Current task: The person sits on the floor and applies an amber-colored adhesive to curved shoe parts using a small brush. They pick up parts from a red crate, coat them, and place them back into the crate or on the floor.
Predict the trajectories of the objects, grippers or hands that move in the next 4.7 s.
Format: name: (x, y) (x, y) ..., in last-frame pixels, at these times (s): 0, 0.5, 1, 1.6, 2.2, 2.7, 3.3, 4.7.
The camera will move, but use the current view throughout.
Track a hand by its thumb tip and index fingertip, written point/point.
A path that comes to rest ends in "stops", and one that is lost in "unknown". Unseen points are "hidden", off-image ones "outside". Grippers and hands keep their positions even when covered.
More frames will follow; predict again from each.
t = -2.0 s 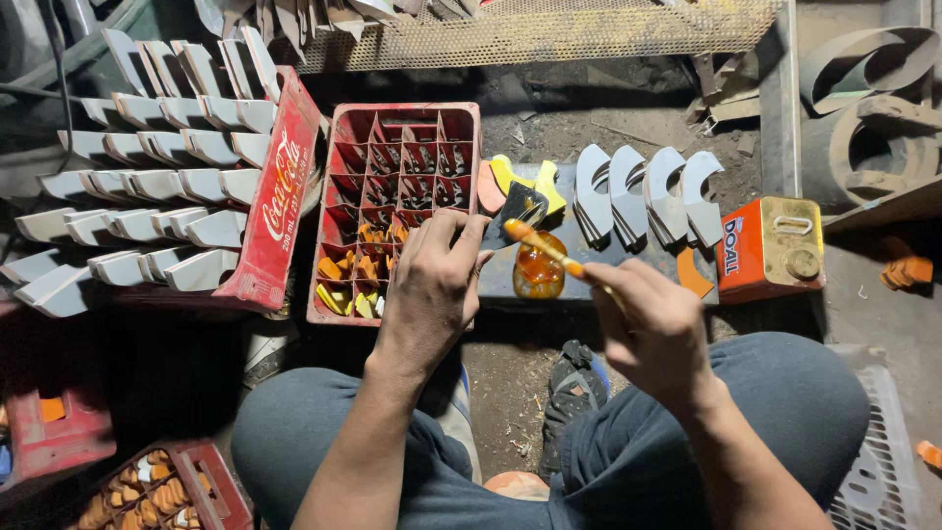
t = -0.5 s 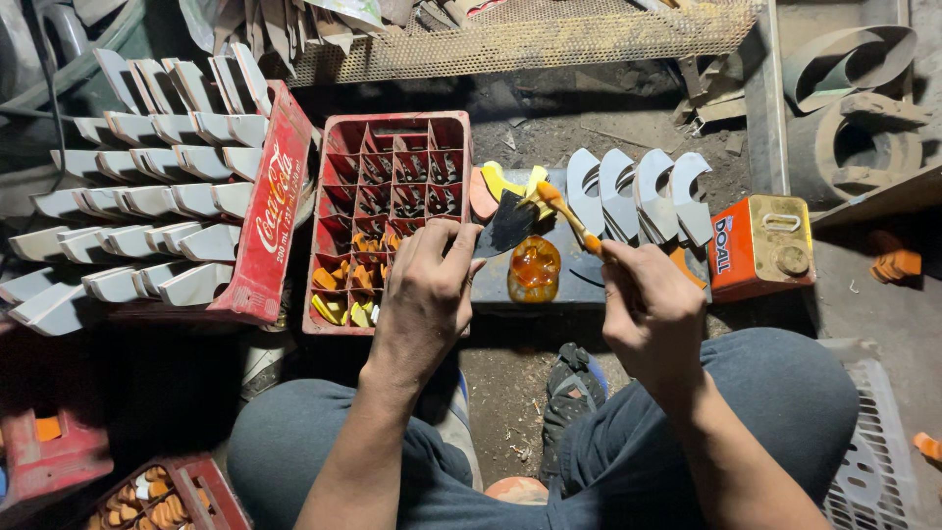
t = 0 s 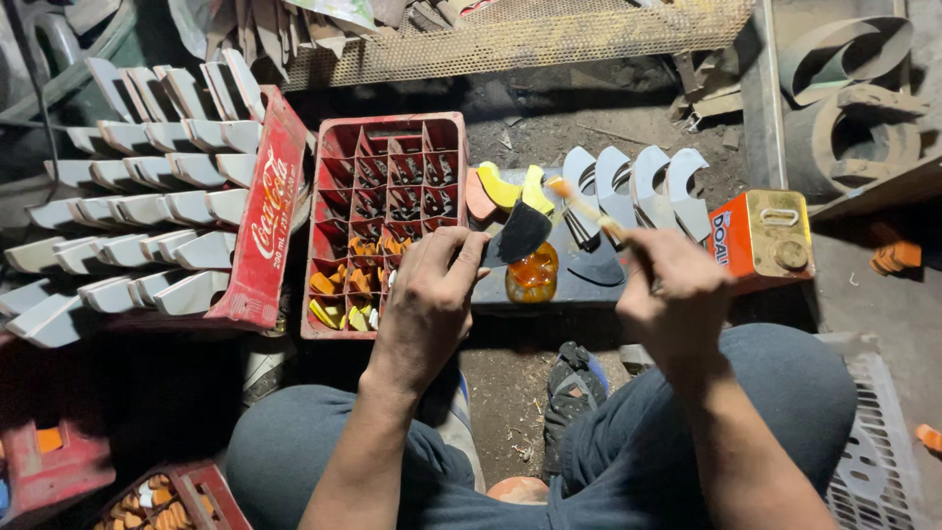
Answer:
small orange glue brush: (598, 216) (601, 222) (575, 230) (559, 233) (538, 248) (560, 229) stops
thick stack of black curved shoe parts: (518, 236) (514, 226) (507, 231) (504, 236) (493, 232) (488, 228) (485, 226) (494, 230)
left hand: (482, 269)/(483, 227) (485, 257)/(514, 260) (482, 256)/(516, 264) (485, 260)/(520, 281) (475, 259)/(511, 275) (468, 256)/(504, 267) (463, 257)/(499, 259) (473, 263)/(508, 278)
right hand: (636, 247)/(633, 233) (632, 263)/(633, 242) (608, 266)/(605, 249) (588, 272)/(590, 256) (573, 281)/(572, 266) (586, 268)/(588, 255) (583, 270)/(585, 256) (581, 261)/(586, 246)

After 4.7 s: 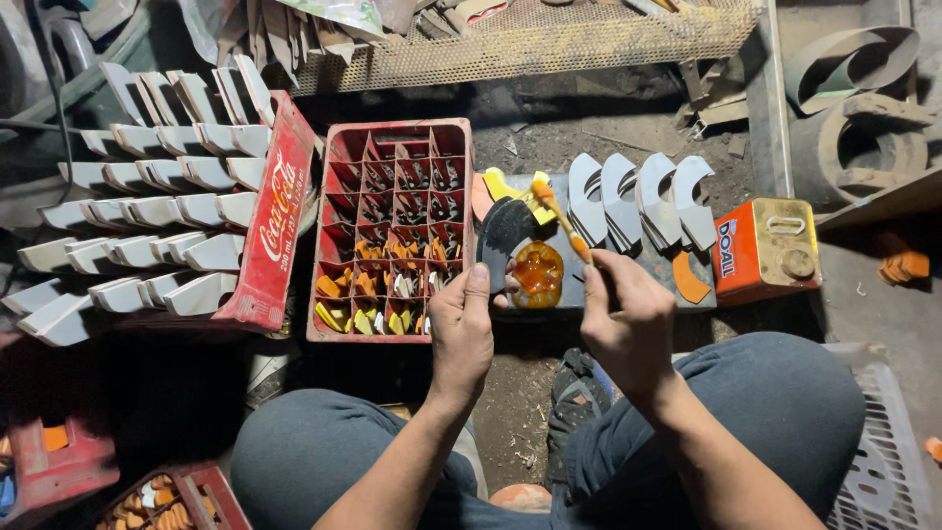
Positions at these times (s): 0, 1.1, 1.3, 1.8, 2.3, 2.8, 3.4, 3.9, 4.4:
small orange glue brush: (571, 233) (548, 249) (577, 226) (617, 213) (591, 249) (607, 254) (572, 280) (511, 291) (506, 296)
thick stack of black curved shoe parts: (500, 236) (500, 233) (507, 237) (491, 219) (516, 248) (539, 295) (534, 334) (457, 278) (463, 272)
left hand: (479, 268)/(514, 283) (479, 260)/(507, 270) (484, 263)/(512, 280) (485, 260)/(471, 232) (522, 291)/(536, 270) (503, 358)/(533, 260) (505, 359)/(516, 317) (465, 306)/(441, 274) (469, 306)/(442, 278)
right hand: (587, 268)/(593, 253) (579, 280)/(580, 267) (606, 259)/(608, 250) (633, 258)/(629, 251) (549, 294)/(533, 298) (589, 316)/(586, 317) (579, 331)/(568, 331) (535, 317)/(540, 313) (535, 314)/(544, 314)

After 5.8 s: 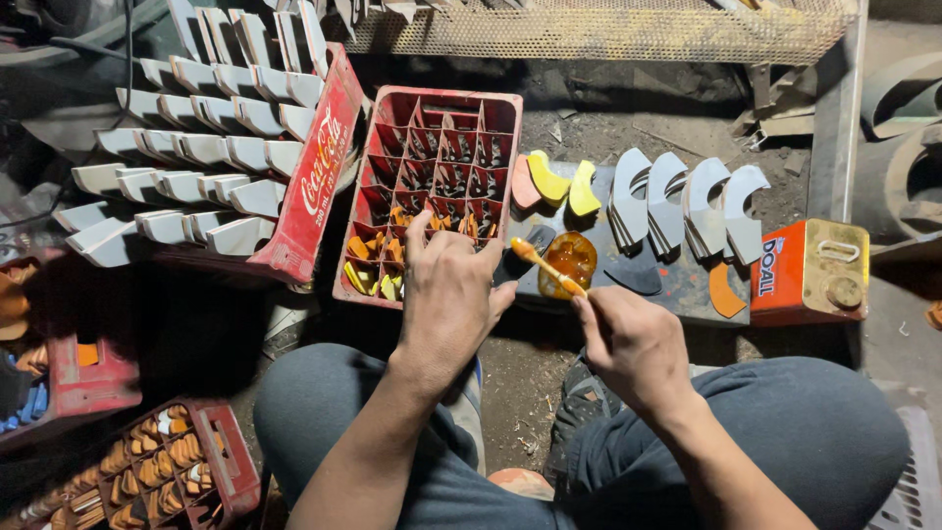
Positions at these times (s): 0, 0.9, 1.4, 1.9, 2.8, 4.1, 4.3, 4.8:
small orange glue brush: (556, 275) (592, 246) (574, 269) (603, 242) (599, 256) (653, 227) (610, 252) (642, 229)
thick stack of black curved shoe parts: (520, 256) (527, 260) (514, 260) (519, 253) (558, 245) (571, 254) (565, 260) (573, 259)
left hand: (515, 290)/(499, 253) (515, 293)/(505, 255) (511, 288)/(499, 245) (514, 288)/(498, 245) (528, 251)/(575, 247) (540, 264)/(587, 279) (537, 260)/(583, 280) (543, 263)/(588, 289)
right hand: (586, 294)/(594, 298) (606, 278)/(618, 290) (601, 289)/(607, 290) (623, 273)/(631, 282) (630, 287)/(628, 281) (669, 268)/(667, 265) (644, 283)/(645, 280) (661, 268)/(661, 267)

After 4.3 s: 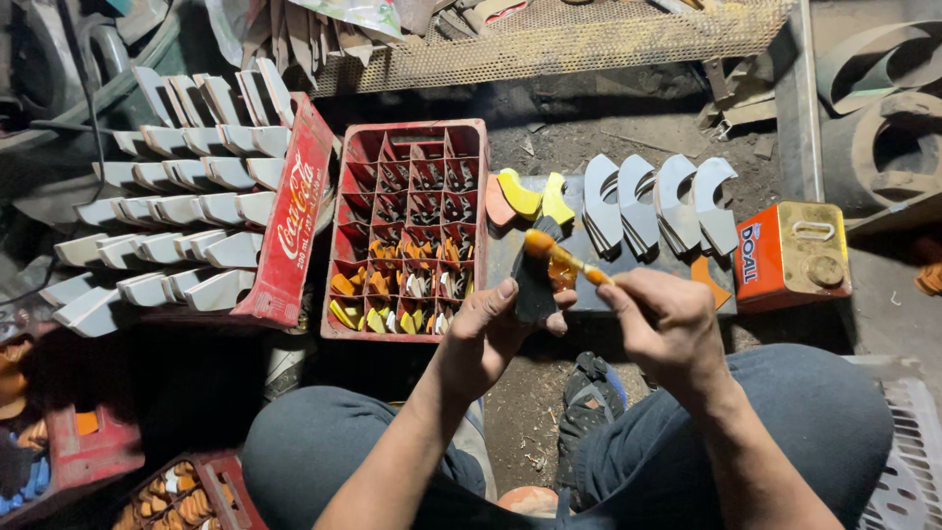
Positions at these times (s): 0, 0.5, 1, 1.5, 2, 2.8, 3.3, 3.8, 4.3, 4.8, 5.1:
small orange glue brush: (575, 264) (602, 238) (571, 278) (585, 248) (602, 248) (585, 254) (609, 232) (566, 278) (572, 265) (589, 251) (598, 241)
right hand: (612, 290)/(613, 287) (625, 273)/(625, 273) (605, 297)/(608, 297) (615, 280)/(616, 277) (625, 278)/(621, 275) (622, 279)/(620, 274) (635, 267)/(634, 265) (601, 303)/(606, 303) (609, 291)/(611, 291) (617, 287)/(619, 290) (623, 273)/(626, 273)

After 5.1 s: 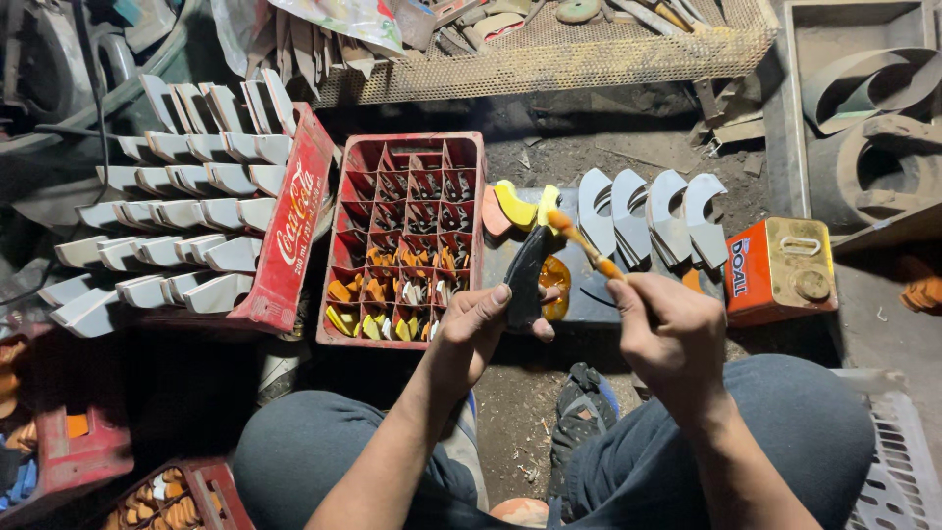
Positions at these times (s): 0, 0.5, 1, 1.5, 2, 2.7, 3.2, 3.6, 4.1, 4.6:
small orange glue brush: (592, 252) (647, 231) (566, 263) (572, 265) (536, 276) (515, 284) (533, 277) (520, 289) (517, 297) (517, 306)
thick stack of black curved shoe parts: (525, 275) (521, 265) (521, 268) (518, 288) (484, 311) (443, 288) (409, 264) (341, 235) hidden hidden
left hand: (504, 287)/(547, 297) (506, 284)/(539, 265) (523, 294)/(543, 273) (488, 265)/(514, 270) (448, 292)/(463, 280) (409, 281)/(420, 260) (387, 258)/(392, 235) (359, 242)/(348, 222) (356, 252)/(347, 232) (344, 260)/(336, 241)
right hand: (616, 284)/(618, 284) (608, 279)/(609, 273) (540, 321)/(543, 283) (551, 339)/(541, 295) (537, 344)/(523, 279) (541, 310)/(537, 311) (549, 296)/(550, 301) (541, 307)/(542, 306) (540, 315)/(543, 314) (538, 323)/(541, 320)

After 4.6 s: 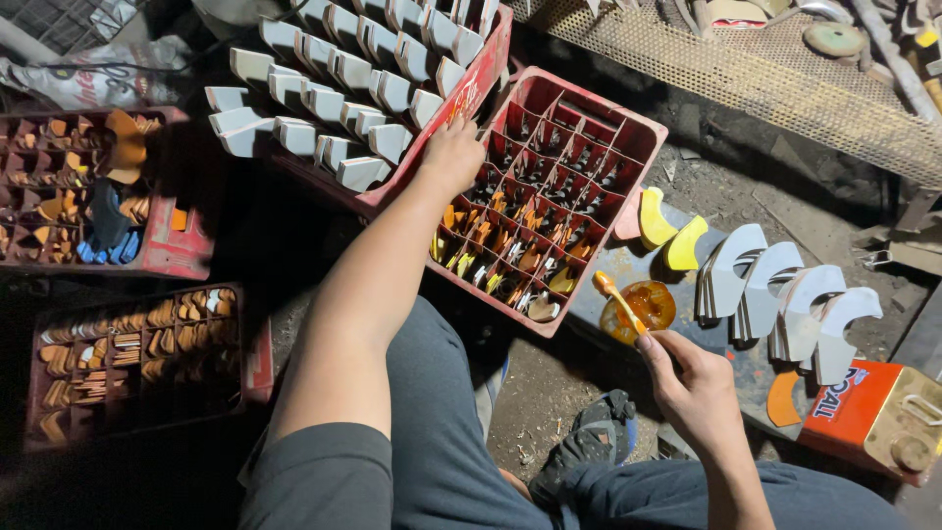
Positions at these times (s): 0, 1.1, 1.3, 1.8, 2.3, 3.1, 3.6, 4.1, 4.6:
small orange glue brush: (630, 315) (711, 295) (893, 320) outside outside outside (910, 497) (887, 502) outside
thin pair of dark curved shoe parts: (715, 345) (715, 345) (715, 345) (715, 345) (715, 345) (847, 382) (857, 443) (852, 466) (853, 525)
left hand: (468, 178)/(469, 156) (482, 175)/(485, 161) (533, 231)/(536, 204) (640, 337)/(643, 330) (673, 333)/(669, 333) (829, 401)/(821, 389) (821, 456)/(830, 458) (807, 476)/(811, 463) (752, 415)/(751, 410)
right hand: (645, 343)/(645, 340) (710, 330)/(697, 326) (862, 351)/(819, 343) outside outside (884, 454)/(893, 433) (850, 491)/(838, 475) (842, 495)/(818, 503) outside

